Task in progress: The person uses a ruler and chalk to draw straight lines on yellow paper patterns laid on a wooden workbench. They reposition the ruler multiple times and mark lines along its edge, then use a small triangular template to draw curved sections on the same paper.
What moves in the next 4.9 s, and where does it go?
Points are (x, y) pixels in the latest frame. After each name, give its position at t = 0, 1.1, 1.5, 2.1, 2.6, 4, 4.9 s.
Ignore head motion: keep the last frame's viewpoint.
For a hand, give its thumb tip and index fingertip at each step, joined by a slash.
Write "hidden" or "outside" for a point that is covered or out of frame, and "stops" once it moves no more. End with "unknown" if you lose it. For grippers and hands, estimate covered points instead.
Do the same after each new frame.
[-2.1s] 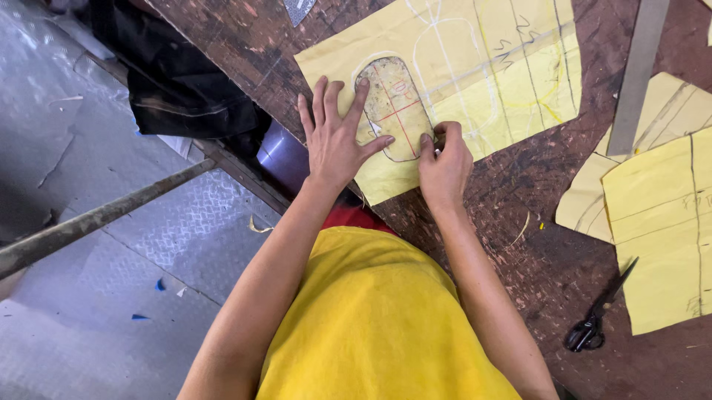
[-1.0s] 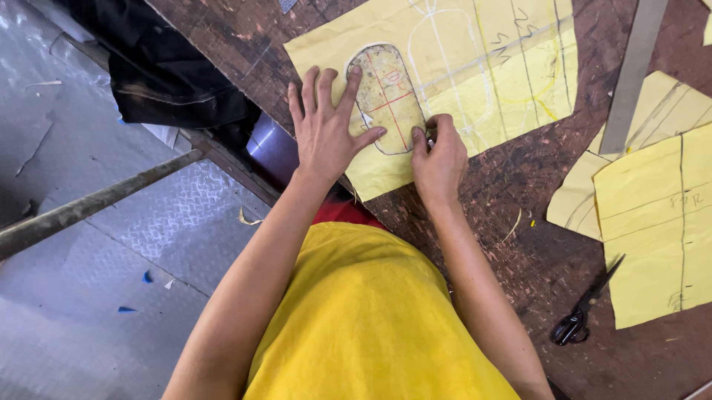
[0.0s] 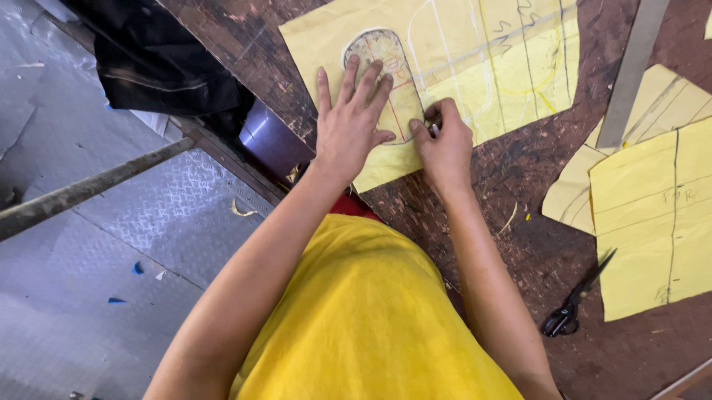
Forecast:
oval yellow template with red cross lines: (388, 89) (382, 87) (382, 87) (382, 87) (382, 87) (382, 87) outside
long grey ruler: (637, 51) (637, 51) (637, 51) (637, 51) (637, 51) (637, 51) outside
white chalk pencil: (434, 128) (369, 34) (367, 35) (369, 32) (399, 27) (411, 142) hidden
left hand: (389, 143)/(387, 77) (389, 144)/(379, 72) (389, 142)/(379, 72) (389, 142)/(379, 72) (389, 142)/(380, 60) (388, 139)/(383, 54) outside
right hand: (416, 126)/(431, 121) (369, 29)/(368, 23) (370, 30)/(369, 24) (373, 33)/(370, 26) (404, 25)/(401, 21) (415, 146)/(416, 138) (604, 97)/(638, 92)

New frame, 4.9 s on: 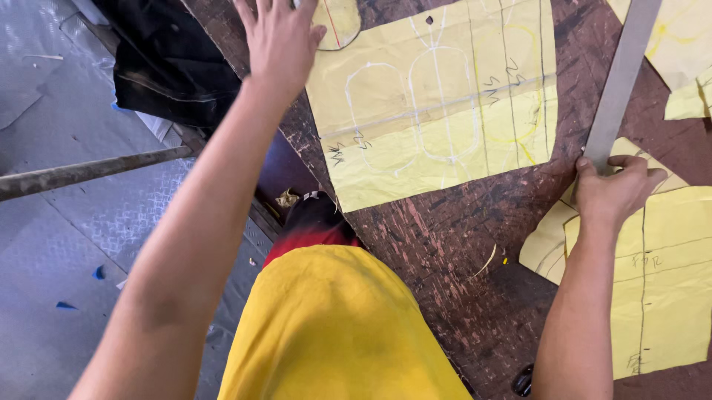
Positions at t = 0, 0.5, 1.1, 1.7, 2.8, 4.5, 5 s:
oval yellow template with red cross lines: (332, 11) (310, 16) stops
long grey ruler: (626, 61) (443, 116) (386, 140) (389, 156) (383, 144) (376, 138) (373, 139)
white chalk pencil: hidden hidden (428, 228) (426, 240) (428, 223) hidden (375, 75)
left hand: (320, 31)/outside (347, 117)/(349, 85) (381, 106)/(377, 71) (382, 106)/(376, 72) (385, 155)/(372, 70) (374, 160)/(364, 85) (371, 161)/(362, 84)
right hand: (583, 164)/(613, 164) (463, 232)/(463, 223) (415, 240)/(422, 229) (396, 257)/(418, 238) (419, 236)/(420, 219) (383, 41)/(383, 36) (380, 69)/(375, 66)

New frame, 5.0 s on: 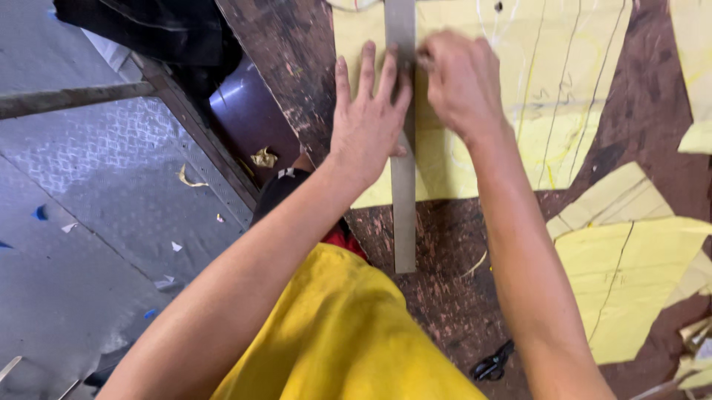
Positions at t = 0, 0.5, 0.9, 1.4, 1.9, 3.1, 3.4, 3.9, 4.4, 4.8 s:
long grey ruler: (403, 131) (402, 132) (405, 132) (407, 141) (424, 120) (604, 237) (589, 235) (589, 235) (584, 208) (581, 209)
white chalk pencil: (423, 60) (415, 13) (421, 139) (474, 184) (451, 215) (521, 243) (557, 280) (435, 184) (550, 273) (553, 274)
left hand: (396, 155)/(403, 67) (396, 153)/(400, 69) (397, 152)/(404, 62) (403, 155)/(407, 58) (393, 133)/(389, 80) (416, 183)/(441, 135) (417, 195)/(444, 141) (405, 197)/(431, 151) (410, 182)/(422, 128) (405, 139)/(410, 108)
right hand: (430, 53)/(425, 49) (423, 15)/(421, 14) (435, 141)/(424, 142) (469, 184)/(465, 178) (410, 231)/(442, 219) (517, 271)/(530, 246) (551, 277)/(565, 262) (440, 185)/(439, 176) (500, 261)/(535, 267) (504, 263)/(530, 270)

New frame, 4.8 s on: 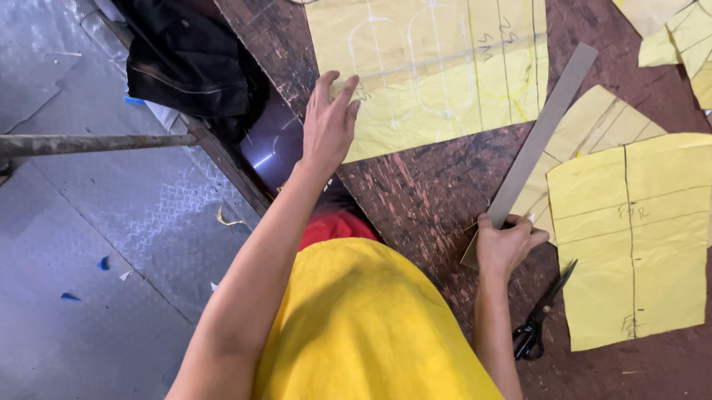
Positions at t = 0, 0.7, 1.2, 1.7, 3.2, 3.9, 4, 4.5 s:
long grey ruler: (532, 150) (357, 75) (357, 97) (357, 119) (361, 125) (359, 133) stops
white chalk pencil: (531, 219) (410, 141) (397, 179) (399, 185) (398, 186) (377, 141) (375, 140) (376, 158)
left hand: (356, 110)/(353, 83) (360, 71)/(344, 33) (355, 89)/(348, 59) (355, 102)/(344, 66) (361, 147)/(346, 67) (358, 147)/(342, 68) (357, 147)/(340, 69) (357, 144)/(339, 74)
right hand: (484, 219)/(511, 222) (369, 167)/(391, 144) (365, 202)/(384, 174) (369, 208)/(388, 182) (370, 209)/(388, 183) (384, 140)/(383, 138) (383, 140)/(382, 137) (386, 166)/(382, 157)

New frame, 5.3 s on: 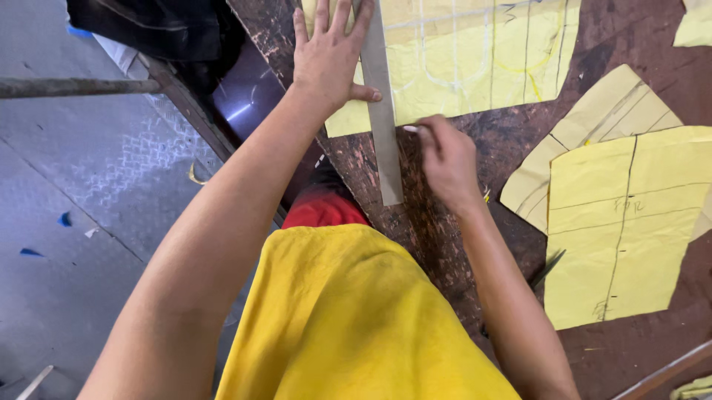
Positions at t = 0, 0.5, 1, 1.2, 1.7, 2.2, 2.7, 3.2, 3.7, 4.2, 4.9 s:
long grey ruler: (377, 84) (419, 41) stops
white chalk pencil: (413, 129) (502, 192) (648, 274) (696, 320) (700, 346) (666, 326) (627, 303) (614, 301) (614, 298) (608, 289) (588, 264)
left hand: (377, 104)/outside (468, 170)/(478, 135) (633, 287)/(649, 272) (680, 333)/outside (676, 363)/(699, 338) (662, 341)/(686, 334) (623, 315)/(643, 312) (613, 312)/(630, 307) (594, 308)/(633, 302) (589, 305)/(631, 300) (592, 270)/(591, 263)
right hand: (427, 131)/(422, 127) (512, 206)/(510, 191) (657, 303)/(673, 288) (683, 325)/(697, 314) (708, 354)/outside (657, 329)/(663, 315) (611, 304)/(611, 297) (604, 303)/(603, 296) (602, 302)/(601, 292) (593, 289)/(592, 285) (586, 287)/(584, 280)

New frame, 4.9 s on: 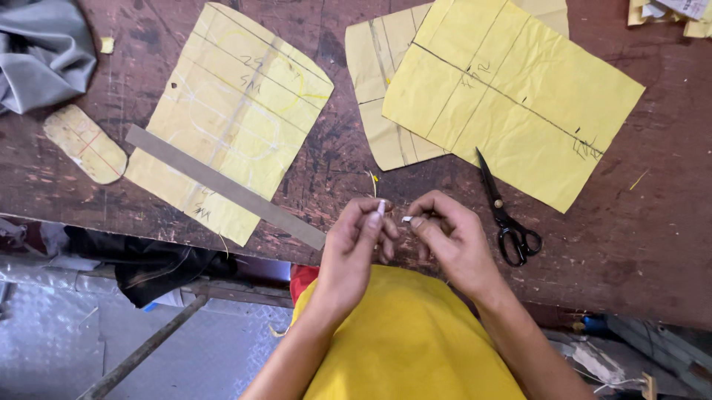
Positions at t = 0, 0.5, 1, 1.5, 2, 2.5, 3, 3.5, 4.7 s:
white chalk pencil: (380, 211) (389, 208) (404, 189) (401, 194) (408, 193) (416, 190) (429, 183) (445, 180) (477, 179)
left hand: (380, 215)/(391, 206) (384, 204)/(399, 197) (395, 202)/(393, 187) (389, 201)/(385, 196) (390, 207)/(388, 203) (380, 209)/(376, 203) (368, 208)/(362, 203) (351, 204)/(347, 201) (317, 205)/(314, 198)
right hand: (416, 220)/(411, 216) (421, 207)/(420, 180) (412, 206)/(406, 189) (407, 209)/(397, 191) (416, 196)/(403, 190) (416, 198)/(414, 184) (428, 189)/(421, 184) (446, 182)/(437, 171) (483, 166)/(467, 162)

